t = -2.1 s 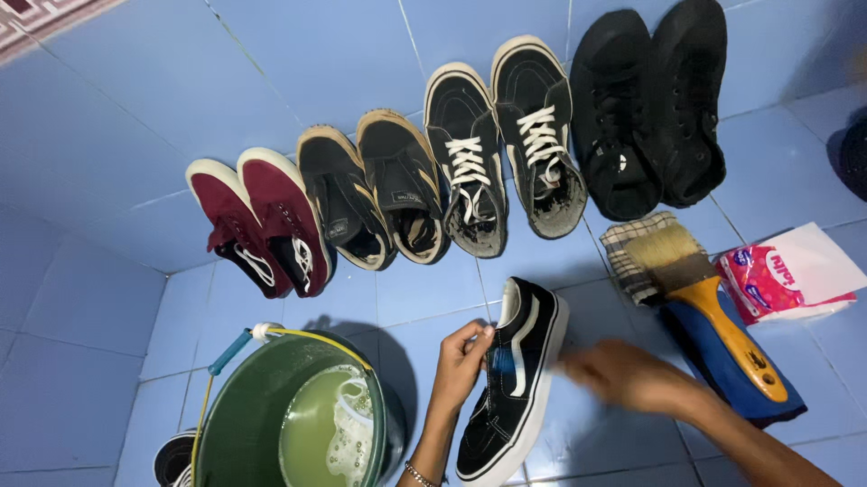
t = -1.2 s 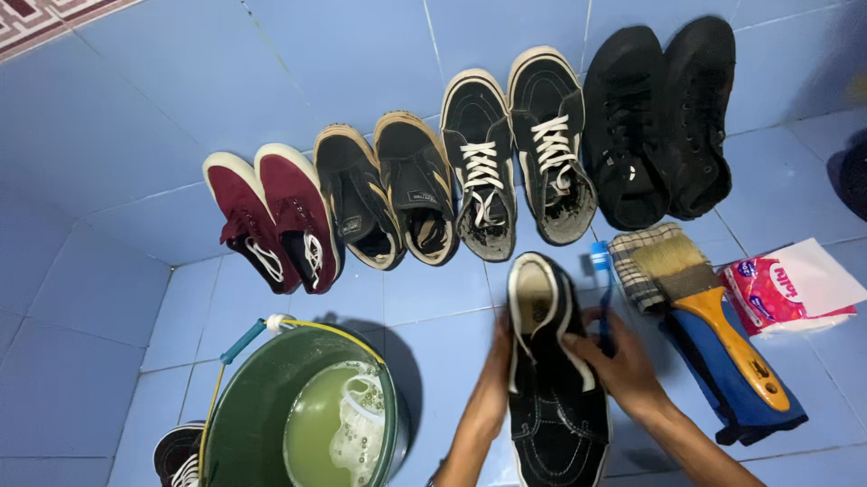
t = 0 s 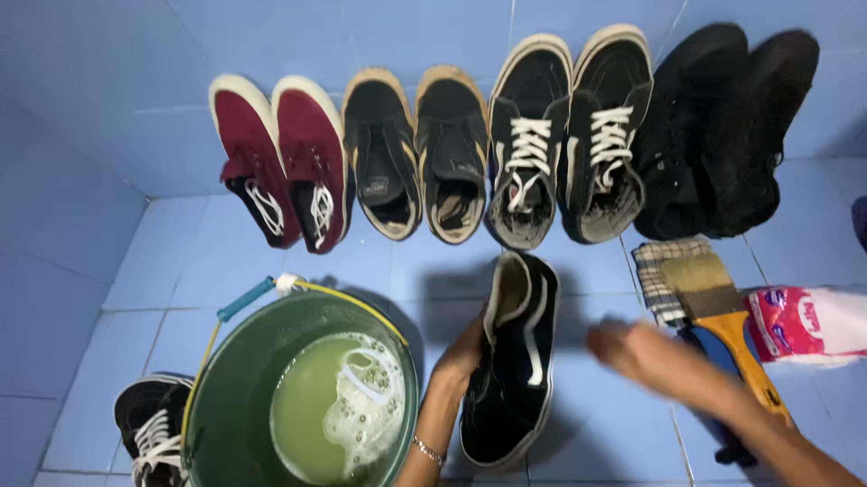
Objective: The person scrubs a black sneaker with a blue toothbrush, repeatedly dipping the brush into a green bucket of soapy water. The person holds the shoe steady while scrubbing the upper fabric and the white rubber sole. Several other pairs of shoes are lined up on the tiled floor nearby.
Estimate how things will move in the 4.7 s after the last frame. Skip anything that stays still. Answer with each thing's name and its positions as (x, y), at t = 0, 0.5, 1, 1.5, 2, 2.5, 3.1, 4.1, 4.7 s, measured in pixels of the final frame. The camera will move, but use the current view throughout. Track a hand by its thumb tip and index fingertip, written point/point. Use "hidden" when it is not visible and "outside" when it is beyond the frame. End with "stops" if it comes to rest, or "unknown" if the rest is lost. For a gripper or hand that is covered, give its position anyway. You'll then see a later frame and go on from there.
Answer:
blue toothbrush: (576, 344) (578, 373) (567, 386) (560, 348) (568, 365) (555, 338) (565, 374) (585, 315) (589, 321)
left hand: (493, 304)/(524, 303) (502, 318)/(524, 311) (497, 336)/(508, 323) (495, 340)/(503, 331) (502, 320)/(518, 312) (496, 303)/(522, 295) (501, 303)/(529, 303) (496, 317)/(513, 304) (498, 309)/(522, 315)
right hand: (588, 362)/(589, 371) (597, 377)/(617, 397) (592, 378)/(592, 394) (588, 352)/(598, 367) (589, 367)/(606, 386) (582, 360)/(586, 370) (586, 379)/(615, 398) (613, 345)/(609, 362) (585, 355)/(571, 319)

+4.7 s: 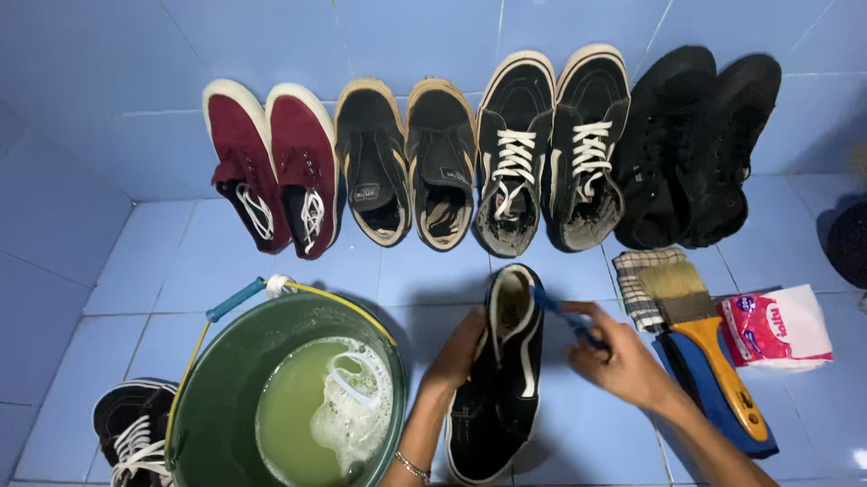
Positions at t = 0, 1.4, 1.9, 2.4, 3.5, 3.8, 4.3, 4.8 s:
black high-top sneaker without laces: (497, 375) (519, 379) (514, 376) (511, 378) (502, 392) stops
blue toothbrush: (572, 322) (553, 328) (546, 343) (584, 298) (313, 367) (303, 363) (299, 382) (295, 400)
left hand: (484, 311)/(508, 318) (516, 333)/(520, 345) (502, 329)/(508, 337) (505, 334)/(510, 344) outside/(174, 479) outside/(142, 473) outside/(167, 476) outside/(171, 480)
right hand: (568, 355)/(554, 320) (571, 343)/(576, 361) (572, 367)/(552, 366) (605, 321)/(598, 334) (368, 373)/(331, 344) (347, 349)/(328, 353) (363, 360)/(383, 363) (338, 397)/(345, 397)

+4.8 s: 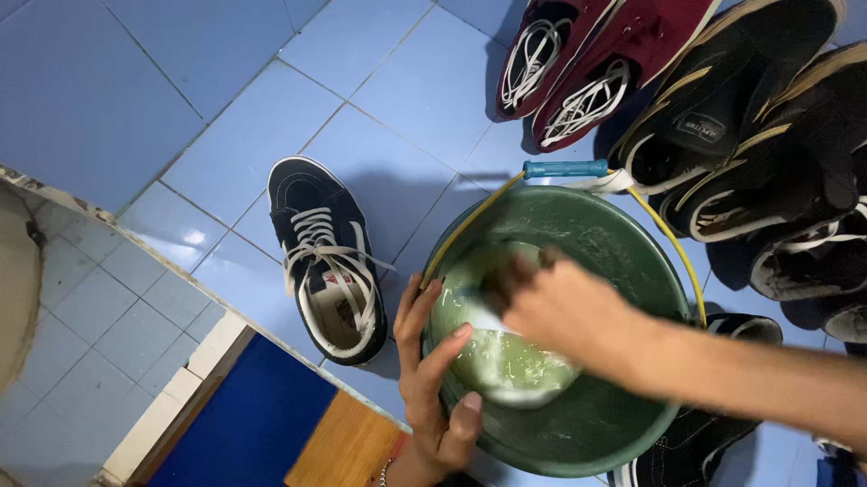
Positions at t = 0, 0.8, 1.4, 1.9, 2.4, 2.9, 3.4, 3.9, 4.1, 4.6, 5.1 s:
blue toothbrush: (485, 294) (617, 357) (701, 326) (729, 315) (714, 315) hidden hidden hidden hidden (484, 320) hidden
left hand: (467, 400)/(471, 339) outside (802, 413)/(768, 400) (473, 481)/(472, 427) (544, 479)/(508, 389) (496, 454)/(474, 389) (486, 459)/(467, 399) stops
right hand: (536, 322)/(544, 327) (647, 359)/(677, 398) (738, 349)/(688, 353) (768, 339)/(693, 343) (761, 342)/(757, 372) (590, 338)/(582, 351) (571, 316)/(578, 336) (566, 311)/(574, 328) (531, 355)/(531, 360) (540, 324)/(528, 323) (533, 307)/(528, 299)

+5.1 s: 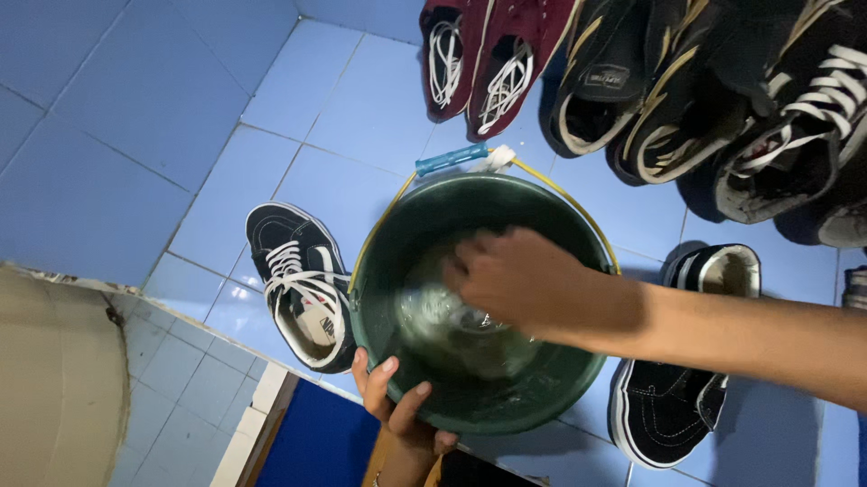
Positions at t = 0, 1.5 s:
left hand: (443, 444)/(425, 394) outside/(545, 464)
right hand: (482, 294)/(477, 288) (815, 323)/(744, 325)

